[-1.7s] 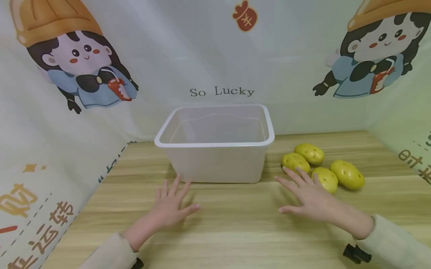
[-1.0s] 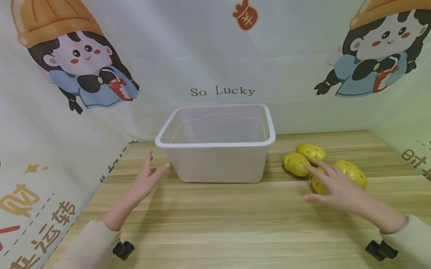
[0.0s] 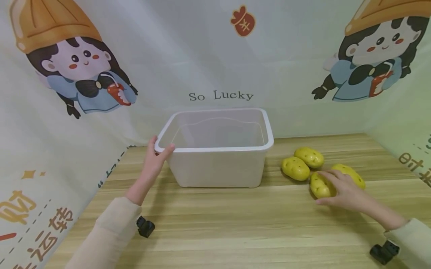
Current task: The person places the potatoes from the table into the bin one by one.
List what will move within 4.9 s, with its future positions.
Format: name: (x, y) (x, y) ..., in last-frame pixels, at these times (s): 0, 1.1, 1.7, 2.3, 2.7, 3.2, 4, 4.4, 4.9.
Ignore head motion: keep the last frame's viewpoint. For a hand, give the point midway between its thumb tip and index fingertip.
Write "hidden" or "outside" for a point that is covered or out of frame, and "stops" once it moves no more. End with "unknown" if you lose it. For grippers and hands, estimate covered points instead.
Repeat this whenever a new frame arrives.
yellow potato: (322, 185) (319, 186) (319, 187) (321, 177) (322, 164) (322, 146) (312, 123) (300, 108) (285, 98)
right hand: (304, 183) (300, 184) (299, 183) (303, 173) (303, 160) (302, 145) (292, 124) (282, 111) (267, 100)

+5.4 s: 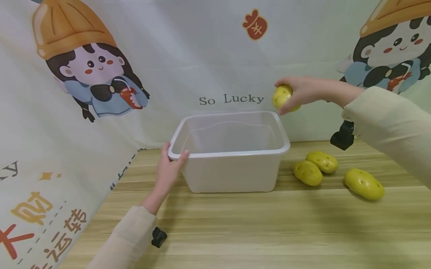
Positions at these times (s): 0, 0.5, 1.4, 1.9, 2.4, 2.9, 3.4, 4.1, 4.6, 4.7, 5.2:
yellow potato: (285, 98) (271, 99) (255, 108) (242, 116) (235, 122) (234, 129) (232, 132) hidden hidden hidden hidden
right hand: (266, 101) (255, 102) (241, 110) (229, 118) (223, 123) (221, 129) (218, 132) (224, 122) (251, 116) (256, 116) (274, 126)

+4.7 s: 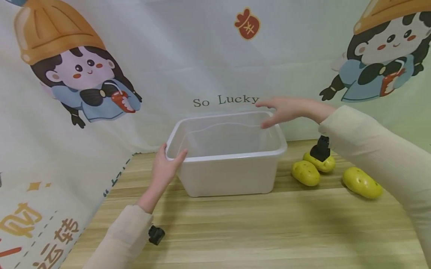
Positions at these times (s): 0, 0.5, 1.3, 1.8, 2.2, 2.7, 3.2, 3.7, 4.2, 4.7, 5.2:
yellow potato: (306, 173) (306, 173) (306, 173) (306, 173) (306, 173) (302, 176) (300, 177) (300, 177) (302, 174) (304, 165) (304, 158)
right hand: (251, 117) (270, 126) (284, 145) (283, 156) (285, 163) (285, 169) (283, 171) (284, 172) (285, 169) (287, 161) (287, 154)

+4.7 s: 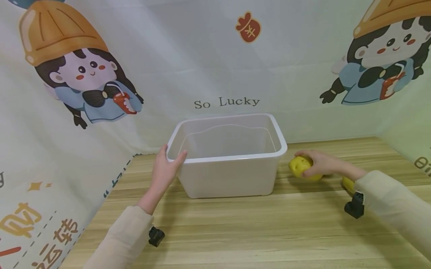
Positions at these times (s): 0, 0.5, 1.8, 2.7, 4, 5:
yellow potato: (304, 167) (304, 160) (304, 135) (296, 123) (277, 115) (260, 115)
right hand: (287, 163) (287, 156) (287, 134) (277, 122) (260, 114) (243, 114)

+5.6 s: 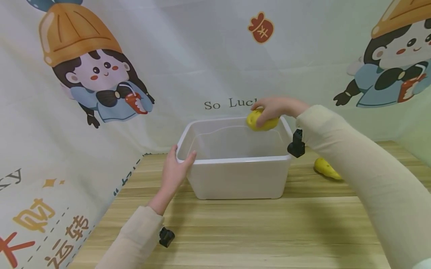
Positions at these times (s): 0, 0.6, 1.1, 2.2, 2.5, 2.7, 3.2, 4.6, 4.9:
yellow potato: (263, 120) (256, 126) (251, 129) (217, 156) stops
right hand: (247, 118) (240, 124) (236, 126) (243, 122) (255, 120) (264, 120) (289, 126) (343, 162) (344, 171)

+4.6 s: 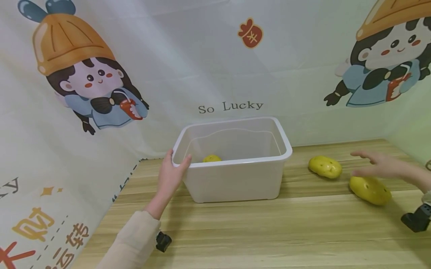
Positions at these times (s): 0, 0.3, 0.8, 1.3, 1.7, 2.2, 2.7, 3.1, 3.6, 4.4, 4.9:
large yellow potato: (370, 190) (370, 190) (369, 189) (369, 189) (369, 189) (369, 185) (368, 178) (362, 171) (352, 160) (334, 142) (321, 132)
right hand: (336, 161) (337, 170) (340, 179) (341, 180) (341, 179) (341, 175) (340, 169) (334, 163) (326, 154) (309, 138) (298, 129)

